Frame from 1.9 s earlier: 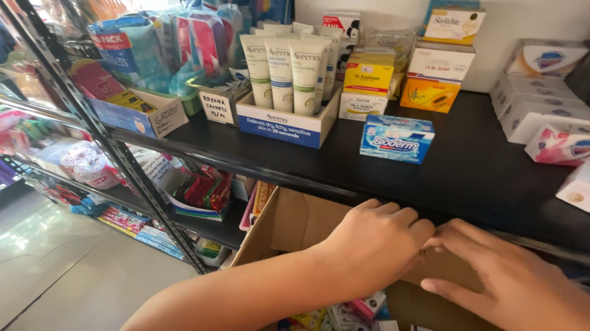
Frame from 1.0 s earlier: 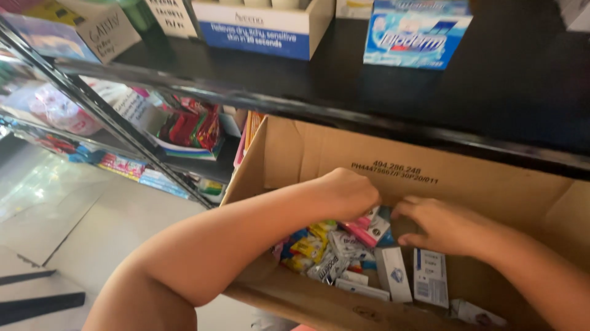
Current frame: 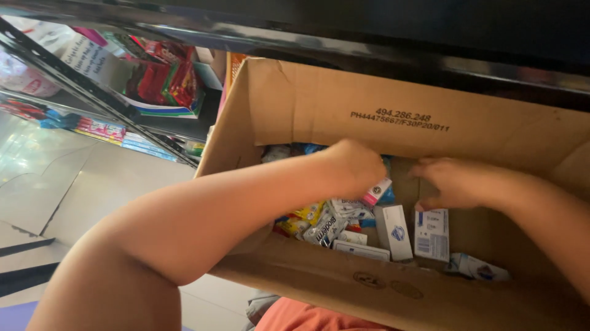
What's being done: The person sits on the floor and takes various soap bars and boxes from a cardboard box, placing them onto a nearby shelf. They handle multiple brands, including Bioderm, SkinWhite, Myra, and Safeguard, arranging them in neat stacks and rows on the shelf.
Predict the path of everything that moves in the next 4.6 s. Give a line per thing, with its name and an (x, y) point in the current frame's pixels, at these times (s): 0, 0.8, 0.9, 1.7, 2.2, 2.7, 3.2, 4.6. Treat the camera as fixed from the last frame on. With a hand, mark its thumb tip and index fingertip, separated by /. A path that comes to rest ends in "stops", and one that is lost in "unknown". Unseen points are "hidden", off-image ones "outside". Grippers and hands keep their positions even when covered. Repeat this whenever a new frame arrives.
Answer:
white Safeguard soap box: (395, 232) (412, 220) (414, 218) (458, 208) (462, 188) (525, 121) (579, 75) outside
left hand: (359, 184)/(362, 181) (366, 234)/(375, 226) (360, 236)/(375, 228) (366, 211)/(363, 183) (403, 221)/(385, 185) (456, 190)/(453, 135) (477, 140)/(479, 75) (407, 8)/outside
right hand: (422, 211)/(410, 173) (396, 224)/(411, 191) (395, 219)/(408, 190) (444, 215)/(436, 181) (471, 200)/(452, 175) (470, 174)/(475, 118) (496, 132)/(583, 43) (570, 10)/outside

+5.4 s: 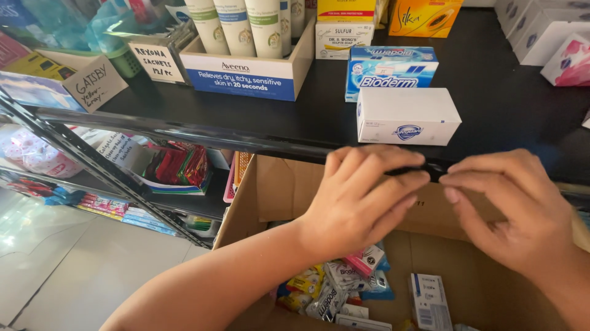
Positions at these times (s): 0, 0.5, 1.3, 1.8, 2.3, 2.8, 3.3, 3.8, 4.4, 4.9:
beige and white Safeguard soap box: (431, 302) (431, 302) (438, 303) (437, 313) (423, 278) (436, 262) (481, 183) (436, 107) (407, 119) (407, 119)
left hand: (408, 200)/(422, 175) (425, 244)/(413, 237) (383, 328)/(399, 299) (370, 316)/(385, 286) (383, 312)/(393, 265) (401, 313)/(398, 235) (422, 234)/(388, 156) (367, 160)/(362, 104) (404, 226)/(398, 217) (337, 238)/(335, 240)
right hand: (453, 191)/(453, 179) (429, 252)/(420, 239) (430, 311)/(438, 287) (415, 299)/(424, 278) (443, 303)/(412, 250) (456, 291)/(425, 222) (513, 225)/(559, 163) (476, 137)/(510, 118) (449, 200)/(453, 193) (380, 260)/(379, 248)

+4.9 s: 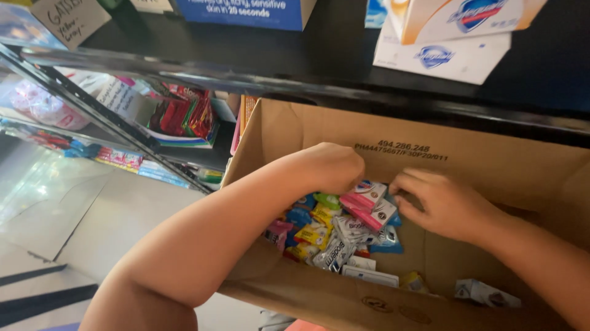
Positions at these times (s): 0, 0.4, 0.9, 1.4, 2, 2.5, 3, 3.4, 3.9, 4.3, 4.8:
white Safeguard soap box: (441, 53) (441, 53) (441, 53) (441, 53) (441, 53) (441, 53) (441, 53) (428, 57) (390, 37) (363, 17) (355, 27)
beige and white Safeguard soap box: (466, 16) (466, 16) (466, 16) (466, 16) (466, 16) (466, 16) (466, 16) outside outside outside outside
pink Safeguard soap box: (364, 194) (364, 194) (364, 194) (361, 208) (425, 209) (574, 75) (571, 63) (571, 40) (478, 11) outside (431, 11)
left hand: (349, 183)/(347, 185) (330, 176)/(337, 171) (329, 194)/(354, 183) (344, 217)/(366, 186) (388, 231)/(435, 173) (425, 154)/(473, 79) (424, 160)/(457, 91) (427, 160)/(457, 89) (420, 135)/(408, 58) (412, 112)/(386, 35) (408, 146)/(403, 132)
right hand: (395, 204)/(395, 192) (396, 204)/(385, 176) (371, 231)/(350, 203) (367, 231)/(370, 201) (433, 225)/(436, 184) (578, 112)/outside (586, 83)/outside (538, 69)/outside (488, 48)/outside (448, 48)/outside (436, 152)/(452, 142)

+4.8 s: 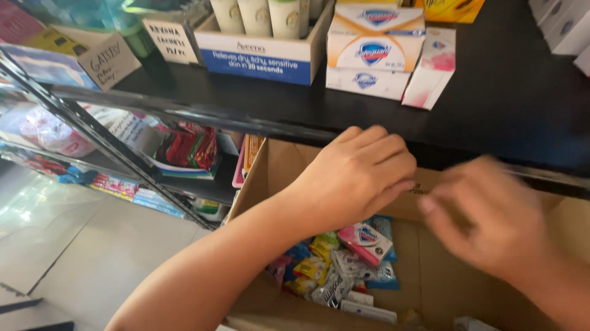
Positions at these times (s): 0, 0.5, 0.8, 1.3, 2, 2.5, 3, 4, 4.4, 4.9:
pink Safeguard soap box: (365, 243) (365, 243) (362, 248) (365, 246) (380, 246) (445, 221) (509, 182) (530, 79) outside outside
left hand: (408, 188)/(403, 176) (348, 232)/(354, 230) (336, 242)/(346, 235) (326, 250)/(342, 240) (346, 266)/(360, 227) (392, 254)/(400, 189) (426, 201)/(403, 165) (414, 186)/(436, 147) (395, 143)/(400, 69) (382, 132)/(376, 58)
right hand: (432, 195)/(446, 186) (379, 260)/(382, 245) (377, 277)/(385, 248) (376, 276)/(386, 252) (384, 260)/(387, 221) (453, 235)/(479, 182) (514, 229)/outside (502, 140)/(544, 111) (467, 50)/(515, 13) (418, 25)/outside

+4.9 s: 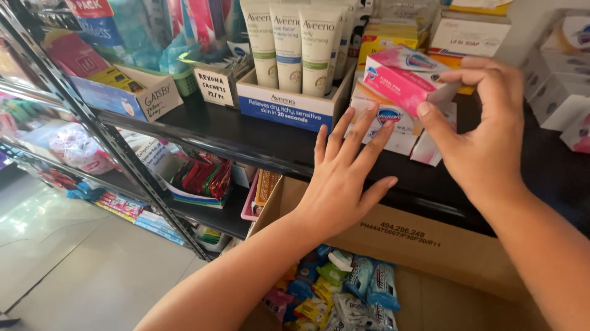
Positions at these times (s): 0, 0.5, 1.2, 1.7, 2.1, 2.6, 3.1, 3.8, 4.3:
blue Bioderm soap box: outside outside outside outside outside outside outside (410, 305) (422, 279)
left hand: (393, 182)/(391, 124) (403, 219)/(403, 211) (372, 303)/(369, 298) outside outside outside outside/(340, 329) (385, 314)/(392, 279) (419, 294)/(403, 255)
right hand: (425, 104)/(448, 80) (432, 212)/(439, 208) (402, 319)/(397, 308) outside outside outside outside/(382, 319) outside/(405, 292) (437, 310)/(429, 272)

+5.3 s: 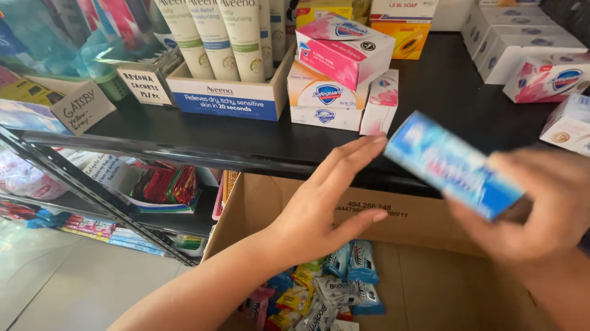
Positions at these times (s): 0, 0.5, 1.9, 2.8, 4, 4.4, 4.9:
blue Bioderm soap box: (452, 165) (439, 136) stops
white sulfur soap box: (345, 326) (345, 326) (345, 326) outside (345, 330) (366, 282) (375, 249)
left hand: (383, 217)/(381, 148) (390, 229)/(410, 174) (357, 288)/(344, 281) outside/(333, 317) outside/(319, 325) (344, 301)/(350, 278) (355, 291)/(357, 269)
right hand: (448, 205)/(487, 167) (439, 173)/(461, 136) (379, 289)/(380, 277) outside outside/(347, 312) (373, 295)/(371, 266) (384, 264)/(384, 231)

